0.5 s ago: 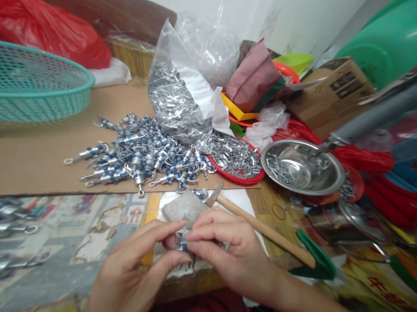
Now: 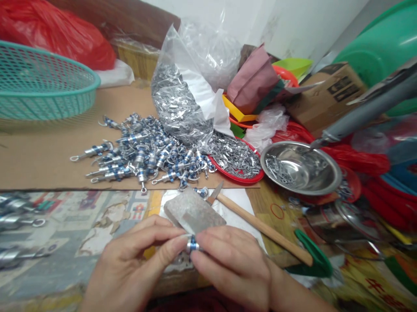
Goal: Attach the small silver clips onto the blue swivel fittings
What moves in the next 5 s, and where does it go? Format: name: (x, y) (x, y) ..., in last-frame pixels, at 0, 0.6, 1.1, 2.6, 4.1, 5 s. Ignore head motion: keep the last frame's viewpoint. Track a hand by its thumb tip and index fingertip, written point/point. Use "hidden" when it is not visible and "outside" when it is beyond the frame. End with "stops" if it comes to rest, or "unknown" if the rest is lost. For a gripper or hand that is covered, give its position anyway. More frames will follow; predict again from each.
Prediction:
wooden-handled hammer: (255, 222) (255, 222) (255, 222) (255, 222) (251, 241) (265, 238)
left hand: (184, 242)/(192, 243) (194, 247)/(180, 216) (193, 242)/(172, 203) (190, 247)/(182, 223) (187, 245)/(182, 240) (186, 241)/(185, 245)
right hand: (206, 270)/(191, 261) (217, 205)/(210, 203) (241, 165)/(235, 158) (195, 268)/(193, 267) (269, 268)/(242, 237) (240, 171)/(238, 164)

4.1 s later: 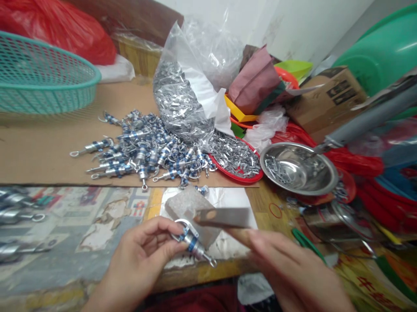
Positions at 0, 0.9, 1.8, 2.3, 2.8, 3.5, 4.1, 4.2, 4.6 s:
wooden-handled hammer: (251, 238) (263, 236) stops
blue and silver swivel fitting: (192, 242) (196, 241) (194, 240) (195, 248) (190, 248) (191, 238) (190, 237) (189, 237) (185, 234)
left hand: (188, 242)/(183, 237) (187, 238)/(186, 242) (190, 244)/(186, 215) (189, 242)/(191, 243) (189, 240)/(187, 236) (192, 235)/(175, 209) (190, 239)/(169, 217) stops
right hand: (269, 265)/(244, 234) (239, 171)/(237, 164) (201, 230)/(201, 241) (204, 268)/(200, 253) (203, 258)/(190, 251) (231, 162)/(231, 161) (201, 227)/(188, 234) (200, 230)/(187, 236) (195, 267)/(186, 256)

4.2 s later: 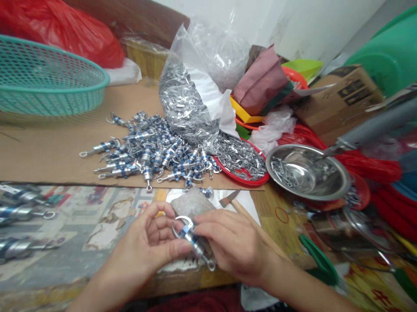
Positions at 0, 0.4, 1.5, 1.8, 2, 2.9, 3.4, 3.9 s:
wooden-handled hammer: (268, 239) (268, 239) (256, 240) (258, 217) (261, 221) (268, 231) stops
right hand: (204, 233)/(191, 239) (198, 271)/(189, 259) (251, 249)/(222, 223) (240, 209)/(235, 194) (243, 204)/(237, 198) (247, 162)/(244, 162) (234, 169)/(233, 162) (258, 211)/(258, 204)

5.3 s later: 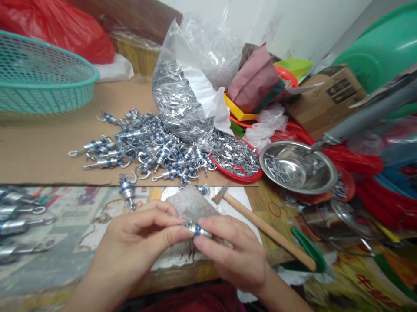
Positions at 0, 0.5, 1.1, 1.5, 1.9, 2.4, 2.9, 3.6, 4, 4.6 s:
wooden-handled hammer: (261, 224) (261, 224) (261, 224) (261, 224) (261, 224) (261, 224) (260, 220) (249, 236) (259, 223) (259, 223)
blue and silver swivel fitting: (195, 229) (196, 238) (189, 242) (188, 238) (188, 237) (186, 235) (188, 238) (189, 238) (194, 233) (197, 234)
left hand: (185, 226)/(187, 235) (187, 228)/(190, 238) (189, 230)/(172, 201) (188, 230)/(169, 200) (188, 230)/(168, 200) (187, 229)/(169, 200) (187, 229)/(169, 202) (187, 231)/(171, 200) (181, 232)/(187, 230) (187, 236)/(197, 234)
right hand: (206, 247)/(195, 247) (201, 248)/(189, 252) (240, 165)/(233, 162) (235, 161)/(232, 157) (201, 223)/(186, 227) (204, 249)/(180, 227) (246, 216)/(244, 208) (241, 231)/(224, 207) (246, 179)/(239, 177) (235, 169)/(234, 165)

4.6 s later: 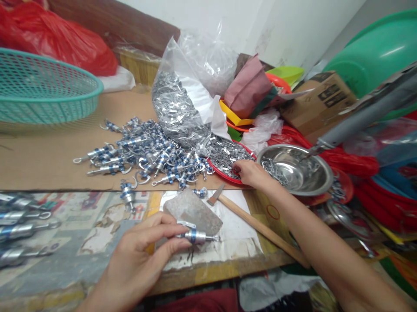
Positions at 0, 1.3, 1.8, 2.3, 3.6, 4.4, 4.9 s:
blue and silver swivel fitting: (194, 236) (187, 235) (188, 239) (187, 240) stops
small silver clip: hidden hidden hidden hidden hidden (216, 173) (185, 211)
left hand: (185, 238)/(194, 236) (182, 233)/(193, 231) (179, 235)/(184, 243) (186, 231)/(177, 205) (185, 234)/(174, 204) (184, 234)/(181, 204) (185, 236)/(189, 208)
right hand: (233, 173)/(232, 168) (196, 238)/(186, 232) (202, 248)/(187, 247) (226, 185)/(219, 180) (230, 173)/(230, 169) (220, 179)/(222, 186) (189, 215)/(193, 221)

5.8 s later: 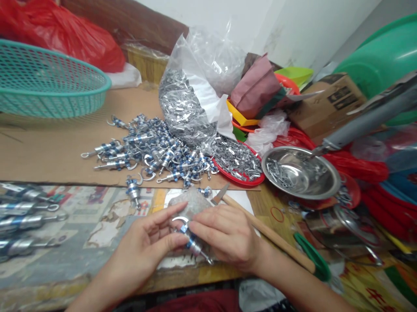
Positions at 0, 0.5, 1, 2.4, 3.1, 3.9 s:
blue and silver swivel fitting: (192, 241) (190, 241) (192, 240) (198, 233) (194, 228) (192, 230)
left hand: (193, 234)/(189, 203) (191, 236)/(188, 204) (190, 236)/(184, 204) (192, 232)/(195, 231) (191, 230)/(194, 215) (189, 231)/(200, 226)
right hand: (198, 239)/(189, 231) (207, 244)/(194, 235) (253, 224)/(251, 216) (232, 168)/(232, 165) (198, 221)/(194, 226) (195, 226)/(190, 232)

